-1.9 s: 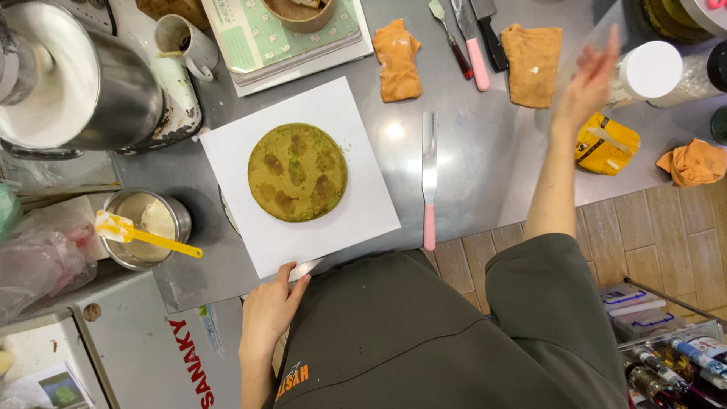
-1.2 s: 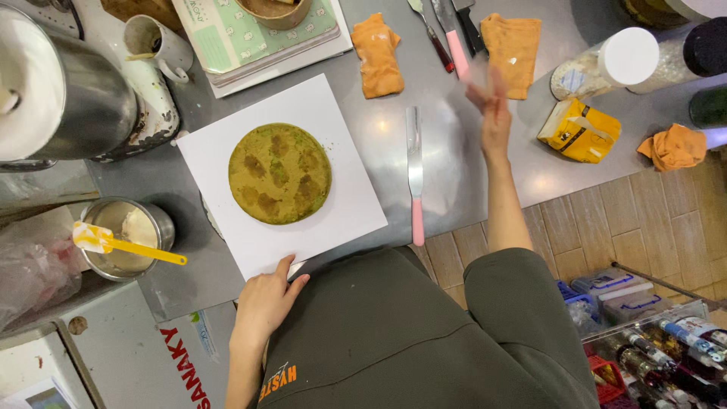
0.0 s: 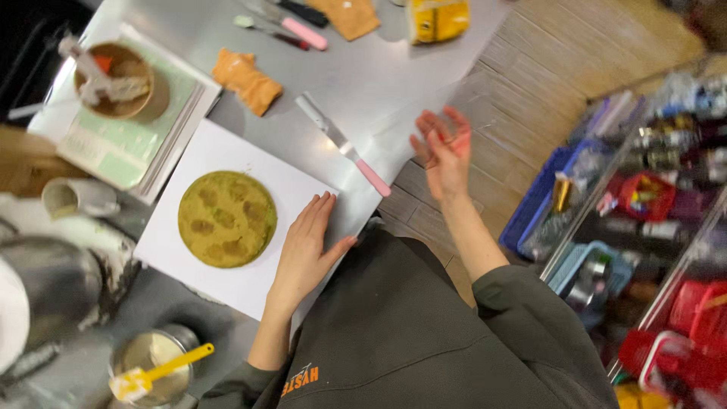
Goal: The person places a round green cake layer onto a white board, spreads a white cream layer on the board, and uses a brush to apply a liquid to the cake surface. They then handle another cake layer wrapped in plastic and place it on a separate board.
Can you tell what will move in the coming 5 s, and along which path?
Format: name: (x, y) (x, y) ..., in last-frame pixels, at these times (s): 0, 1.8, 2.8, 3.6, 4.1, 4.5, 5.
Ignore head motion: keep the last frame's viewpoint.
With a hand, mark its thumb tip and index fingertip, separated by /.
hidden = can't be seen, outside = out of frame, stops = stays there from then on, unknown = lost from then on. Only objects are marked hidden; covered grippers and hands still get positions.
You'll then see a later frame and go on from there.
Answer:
clear plastic scraper with red mark: (466, 116) (665, 195) (558, 25) (722, 267) (687, 343) (701, 307) (585, 209)
left hand: (353, 240)/(333, 197) (615, 208)/(614, 211) (533, 57)/(531, 72) (685, 280)/(671, 285) (662, 329)/(639, 335) (600, 268)/(595, 280) (547, 209)/(548, 205)
right hand: (433, 135)/(448, 112) outside (602, 43)/(640, 4) outside (676, 393)/(718, 400) (672, 306)/(660, 288) (566, 219)/(565, 212)

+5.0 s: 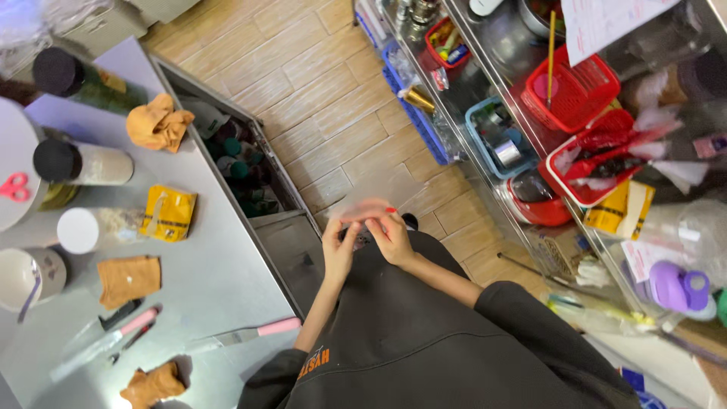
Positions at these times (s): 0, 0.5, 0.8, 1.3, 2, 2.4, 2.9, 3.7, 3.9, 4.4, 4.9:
clear plastic scraper with red mark: (375, 195) (363, 193) (347, 195) (296, 274) outside outside outside (197, 383) (201, 371) (203, 397) (189, 368)
folded orange cloth: (153, 384) (153, 384) (153, 384) (153, 384) (153, 384) (153, 384) (157, 376) (189, 278) stops
left hand: (358, 227)/(358, 221) (347, 230)/(348, 231) (349, 236)/(352, 236) (339, 290)/(339, 288) outside outside outside (229, 387)/(232, 372) (266, 396)/(267, 391) outside outside
right hand: (371, 221)/(365, 217) (430, 215)/(424, 203) (406, 186)/(398, 178) (329, 278)/(319, 282) (293, 400)/(284, 395) (213, 369)/(200, 370) (168, 366)/(150, 368) (209, 362)/(224, 364) (187, 364)/(201, 364) (206, 388)/(214, 389) (166, 379)/(161, 377)

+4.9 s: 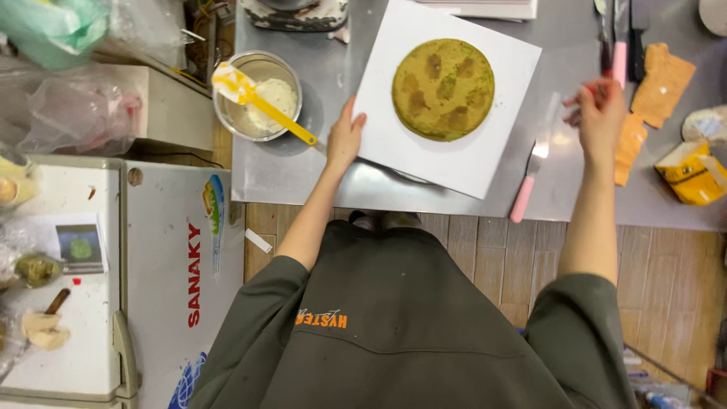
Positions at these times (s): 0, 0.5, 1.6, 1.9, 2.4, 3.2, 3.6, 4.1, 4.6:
square white board with spotted green cake layer: (444, 92) (445, 91) (430, 121) (430, 121) (437, 126) (438, 122) stops
clear plastic scraper with red mark: (568, 114) (522, 103) (456, 202) (331, 251) (545, 141) (497, 226) (520, 227) (515, 221) (522, 206)
left hand: (364, 117)/(354, 98) (363, 120)/(350, 91) (369, 199)/(363, 172) (351, 189)/(347, 161) (374, 187)/(373, 157) (373, 190)/(375, 151) stops
right hand: (583, 91)/(588, 87) (524, 103)/(528, 97) (457, 186)/(458, 182) (359, 247)/(349, 242) (549, 117)/(552, 114) (513, 184)/(510, 180) (516, 177)/(515, 175) (519, 178)/(520, 175) (525, 163)/(527, 163)

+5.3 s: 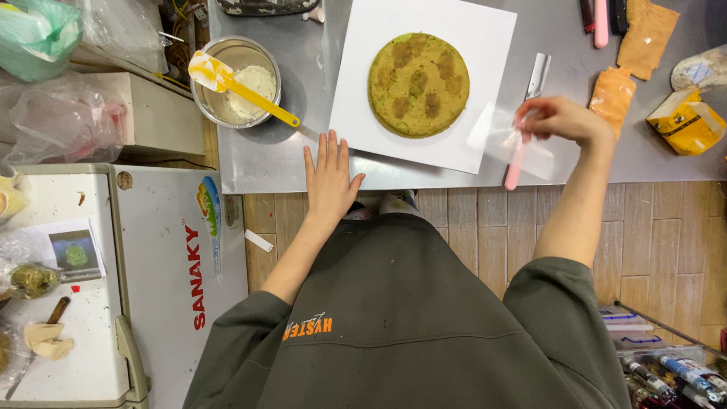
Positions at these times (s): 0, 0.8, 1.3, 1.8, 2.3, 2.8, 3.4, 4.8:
square white board with spotted green cake layer: (419, 85) (420, 85) (423, 86) (429, 83) (441, 80) stops
clear plastic scraper with red mark: (512, 143) (497, 171) (481, 189) (573, 178) (564, 150) (566, 137) stops
left hand: (362, 176)/(342, 139) (372, 180)/(364, 156) (373, 177)/(371, 162) (412, 193)/(416, 177) (515, 196)/(543, 178) (352, 213)/(325, 203) (306, 405)/outside outside
right hand: (523, 114)/(520, 111) (508, 140)/(508, 135) (479, 166)/(473, 163) (591, 168)/(592, 165) (577, 148)/(579, 141) (442, 219)/(430, 207) (276, 404)/(261, 400) (269, 407)/outside

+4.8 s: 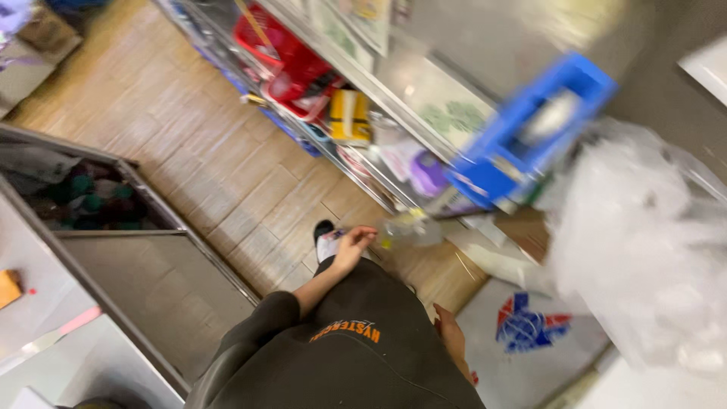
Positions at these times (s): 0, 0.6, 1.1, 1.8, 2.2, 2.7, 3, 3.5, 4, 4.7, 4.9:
left hand: (372, 236)/(375, 232) (240, 143)/(245, 139) (211, 204)/(217, 200) (176, 200)/(182, 196) (144, 228)/(152, 223) (126, 283)/(132, 276) (139, 334)/(141, 329) (131, 402)/outside (203, 384)/(204, 391) (489, 358)/(497, 352) (539, 354)/(546, 346)
right hand: (434, 315)/(433, 297) (312, 208)/(309, 199) (250, 161)/(245, 158) (201, 140)/(200, 141) (189, 44)/(188, 9) (142, 233)/(134, 229) (116, 272)/(113, 278) (140, 303)/(146, 314) (203, 328)/(203, 340) (344, 394)/(352, 392) outside

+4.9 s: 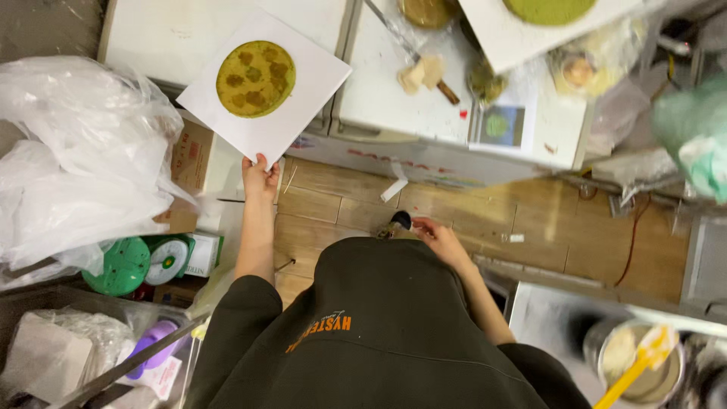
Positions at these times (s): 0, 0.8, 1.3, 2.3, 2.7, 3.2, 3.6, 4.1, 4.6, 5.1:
square white board with spotted green cake layer: (258, 81) outside stops
plain brownish-green cake layer: (428, 9) outside outside outside outside (400, 68) (403, 71) (410, 57) outside outside
clear plastic cake bag: (426, 20) outside outside outside (375, 6) (395, 63) outside (341, 17) (372, 46) outside
left hand: (260, 150)/(253, 145) outside/(415, 4) outside outside (347, 37)/(342, 15) (373, 77)/(384, 33) outside (325, 14)/outside outside outside
right hand: (414, 231)/(412, 220) (388, 157)/(391, 148) (368, 115)/(373, 104) (376, 43)/(425, 17) (404, 80)/(419, 74) (417, 100)/(408, 88) (434, 106)/(409, 97) (432, 106)/(438, 96) (434, 70)/(421, 67) (422, 60)/(412, 71)

